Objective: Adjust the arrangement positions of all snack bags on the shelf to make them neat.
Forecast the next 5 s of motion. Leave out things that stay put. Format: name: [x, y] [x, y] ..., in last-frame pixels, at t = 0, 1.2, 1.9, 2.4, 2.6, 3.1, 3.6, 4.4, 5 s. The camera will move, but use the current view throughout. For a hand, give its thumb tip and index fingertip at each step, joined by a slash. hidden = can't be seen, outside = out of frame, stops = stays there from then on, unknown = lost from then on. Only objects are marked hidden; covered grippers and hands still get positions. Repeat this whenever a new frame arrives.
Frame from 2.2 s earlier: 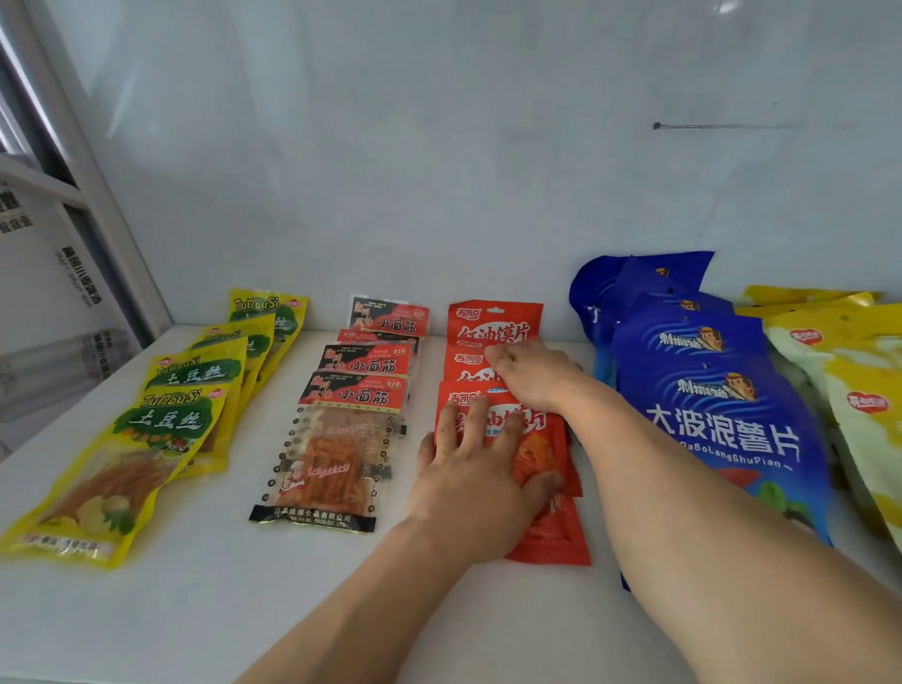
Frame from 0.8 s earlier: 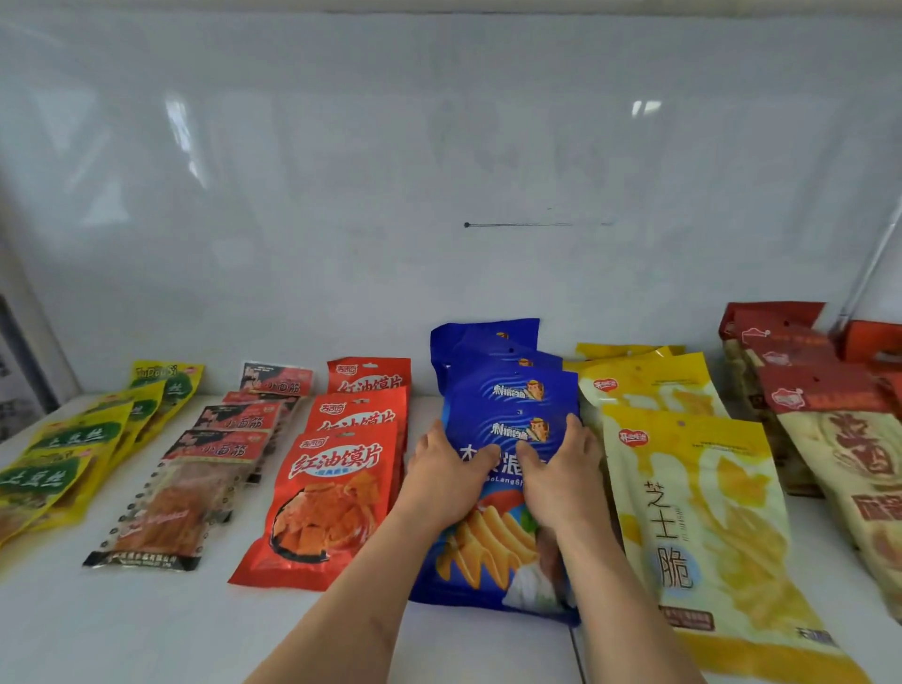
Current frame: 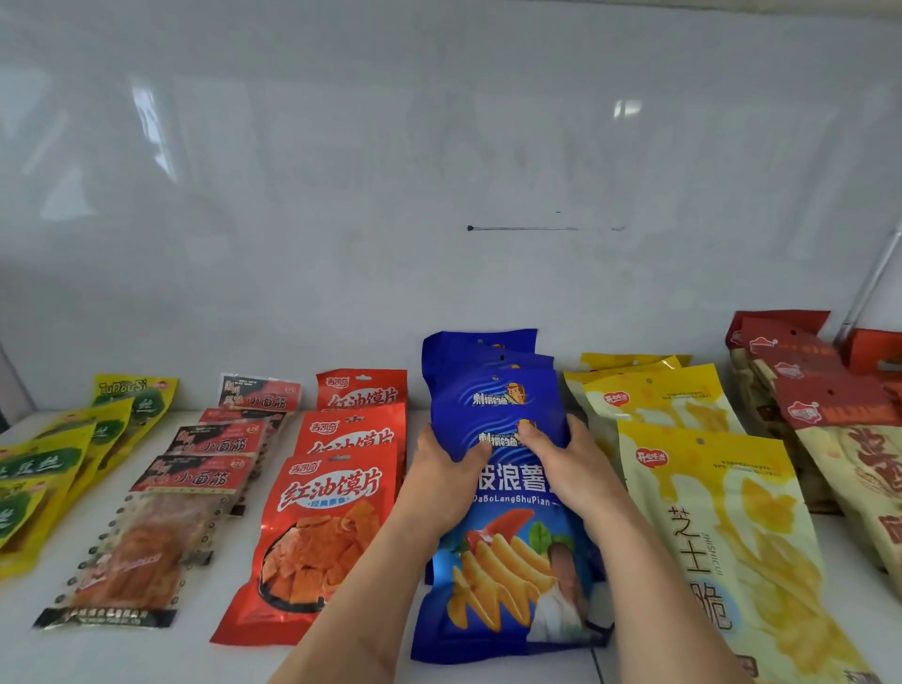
blue wavy potato chip bag: [507, 525] [501, 505] [505, 518] [499, 509] [483, 518] stops
blue wavy potato chip bag: [499, 401] [473, 402] [470, 416] [485, 398] stops
yellow cheese crisp bag: [740, 557] [740, 557] [740, 557] [740, 557] [740, 557] [732, 558] [707, 524] [716, 518] [739, 533]
yellow cheese crisp bag: [662, 402] [662, 402] [662, 402] [662, 402] [662, 402] [662, 402] [662, 402] [675, 382] [627, 388]
left hand: [492, 444]/[462, 429] [565, 559]/[528, 537] [576, 575]/[544, 494] [573, 560]/[540, 482] [623, 535]/[569, 450] [732, 538]/[627, 465] [685, 459]/[626, 453] [699, 452]/[645, 435] [772, 515]/[706, 455]
right hand: [517, 422]/[540, 422] [470, 376]/[494, 353] [469, 397]/[494, 369] [543, 398]/[550, 374] [690, 424]/[704, 391] [757, 488]/[763, 466] [726, 452]/[715, 445] [724, 421]/[742, 409] [647, 376]/[653, 347]

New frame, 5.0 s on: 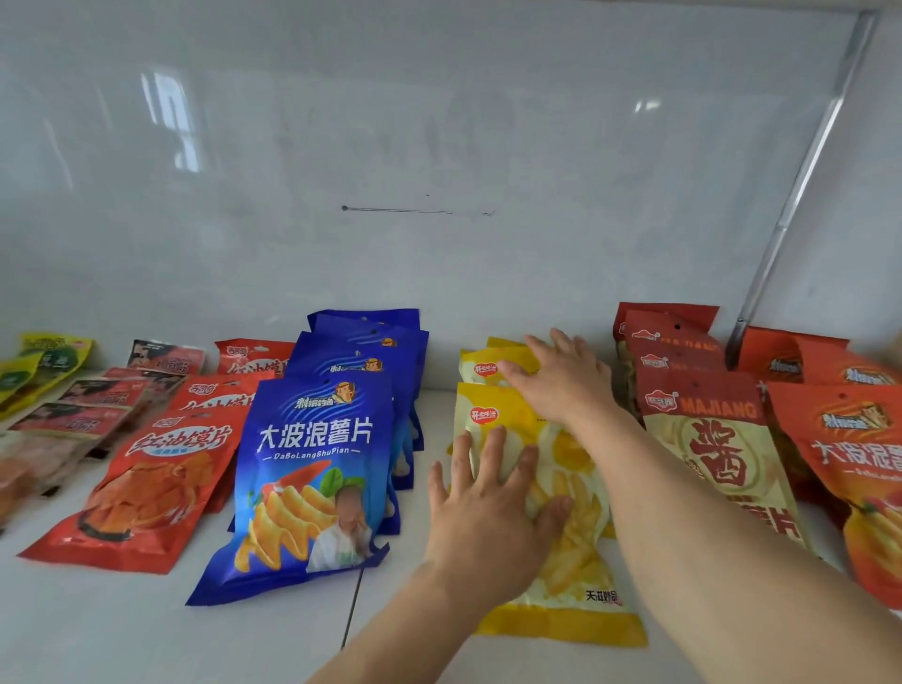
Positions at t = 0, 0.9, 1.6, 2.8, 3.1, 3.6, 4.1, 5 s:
yellow cheese crisp bag: [543, 508] [540, 502] [519, 506] stops
yellow cheese crisp bag: [500, 371] [500, 375] [532, 379] stops
beige and red Majiang chip bag: [722, 472] [722, 472] [722, 472] [713, 500] [737, 502] [729, 506] [725, 506] [716, 498]
left hand: [562, 490]/[531, 433] [558, 487]/[533, 436] [704, 462]/[636, 387] [742, 445]/[652, 418] [757, 458]/[665, 403] [745, 463]/[674, 398] [773, 502]/[716, 441] [772, 504]/[713, 444]
right hand: [501, 357]/[527, 332] [506, 363]/[519, 373] [727, 384]/[724, 360] [727, 416]/[750, 408] [688, 351]/[709, 327] [679, 344]/[702, 337] [650, 360]/[657, 343] [673, 356]/[661, 357]

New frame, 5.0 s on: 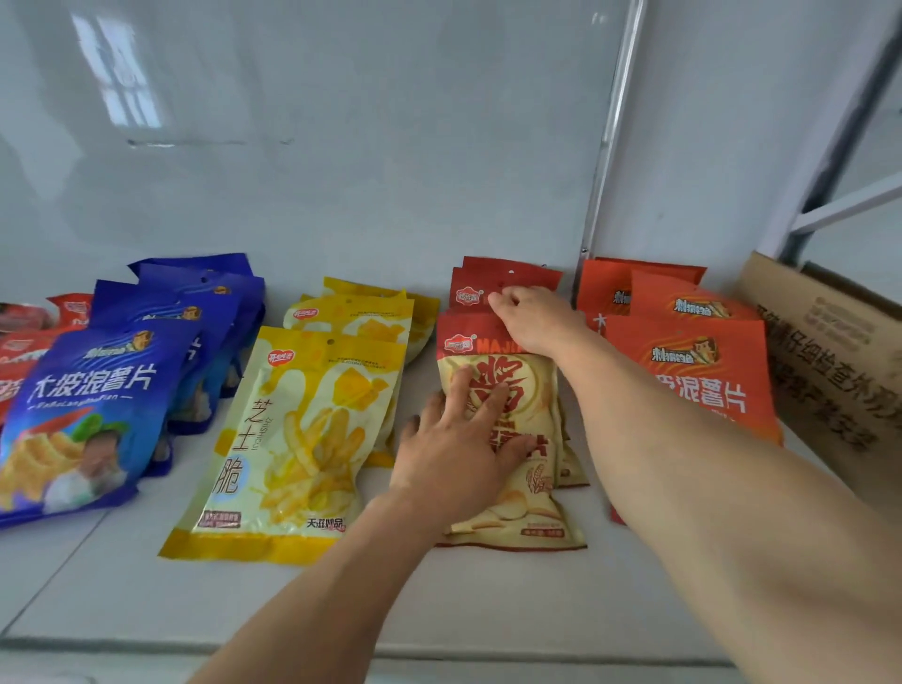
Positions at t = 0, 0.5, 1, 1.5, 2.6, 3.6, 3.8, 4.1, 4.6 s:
orange wavy potato chip bag: [698, 402] [698, 402] [687, 434] [693, 442] [715, 450] [702, 434] [694, 436] [701, 436] [700, 430]
orange wavy potato chip bag: [688, 303] [688, 303] [688, 303] [688, 303] [660, 315] [639, 319] [658, 314] [682, 314] [682, 314]
left hand: [533, 432]/[505, 377] [561, 404]/[521, 337] [679, 358]/[594, 361] [690, 364]/[631, 373] [766, 466]/[704, 401] [749, 449]/[696, 396] [752, 445]/[686, 378] [714, 415]/[624, 358] [710, 414]/[620, 368]
right hand: [490, 290]/[500, 293] [650, 332]/[664, 308] [724, 380]/[740, 375] [710, 376]/[713, 367] [685, 316]/[717, 287] [652, 314]/[651, 316] [695, 304]/[705, 303] [729, 361]/[723, 365] [716, 384]/[714, 381]

